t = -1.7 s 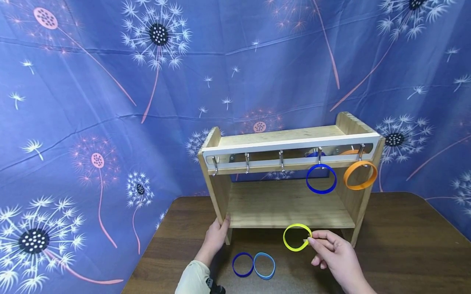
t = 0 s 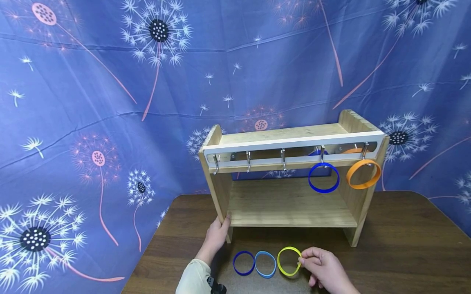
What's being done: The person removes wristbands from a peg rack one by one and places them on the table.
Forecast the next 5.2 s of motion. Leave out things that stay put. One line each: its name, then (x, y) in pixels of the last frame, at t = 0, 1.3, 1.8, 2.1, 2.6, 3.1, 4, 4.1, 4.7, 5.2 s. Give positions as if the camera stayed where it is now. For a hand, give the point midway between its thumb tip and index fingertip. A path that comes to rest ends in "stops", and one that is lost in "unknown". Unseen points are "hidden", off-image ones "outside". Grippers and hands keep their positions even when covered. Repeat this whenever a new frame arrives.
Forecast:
right hand: (304, 262) (303, 270) (306, 269) (307, 265) (313, 244) (324, 230) (332, 215) (333, 212) (338, 199) (339, 194)

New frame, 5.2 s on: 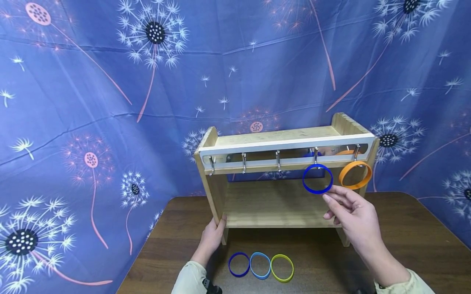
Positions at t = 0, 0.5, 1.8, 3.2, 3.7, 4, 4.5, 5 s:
dark blue wristband: (317, 179) (317, 180) (319, 180) (314, 199) (315, 207) (315, 212) (316, 220) (314, 230)
right hand: (332, 194) (334, 194) (340, 193) (334, 210) (336, 219) (335, 225) (335, 232) (334, 241)

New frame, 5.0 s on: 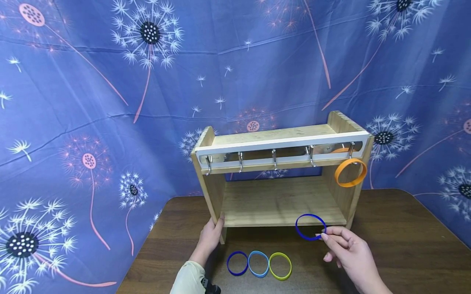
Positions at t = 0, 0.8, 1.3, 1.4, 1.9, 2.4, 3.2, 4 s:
dark blue wristband: (311, 227) (311, 238) (307, 250) (305, 252) (303, 260) (304, 264) stops
right hand: (330, 238) (329, 246) (324, 257) (323, 260) (320, 267) (321, 273) (327, 260) (347, 223)

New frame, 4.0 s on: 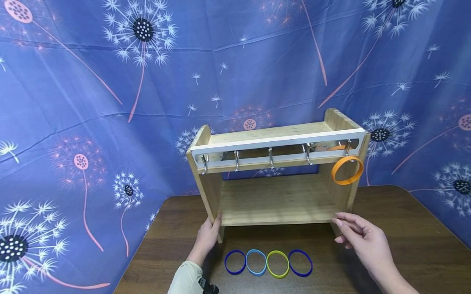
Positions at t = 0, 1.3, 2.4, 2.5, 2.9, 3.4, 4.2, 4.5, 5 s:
orange wristband: (347, 171) (347, 171) (348, 171) (349, 171) (350, 172) (347, 181) (344, 201) (339, 211) (338, 222)
right hand: (344, 221) (355, 188) (362, 184) (363, 184) (366, 185) (364, 192) (363, 213) (358, 222) (356, 233)

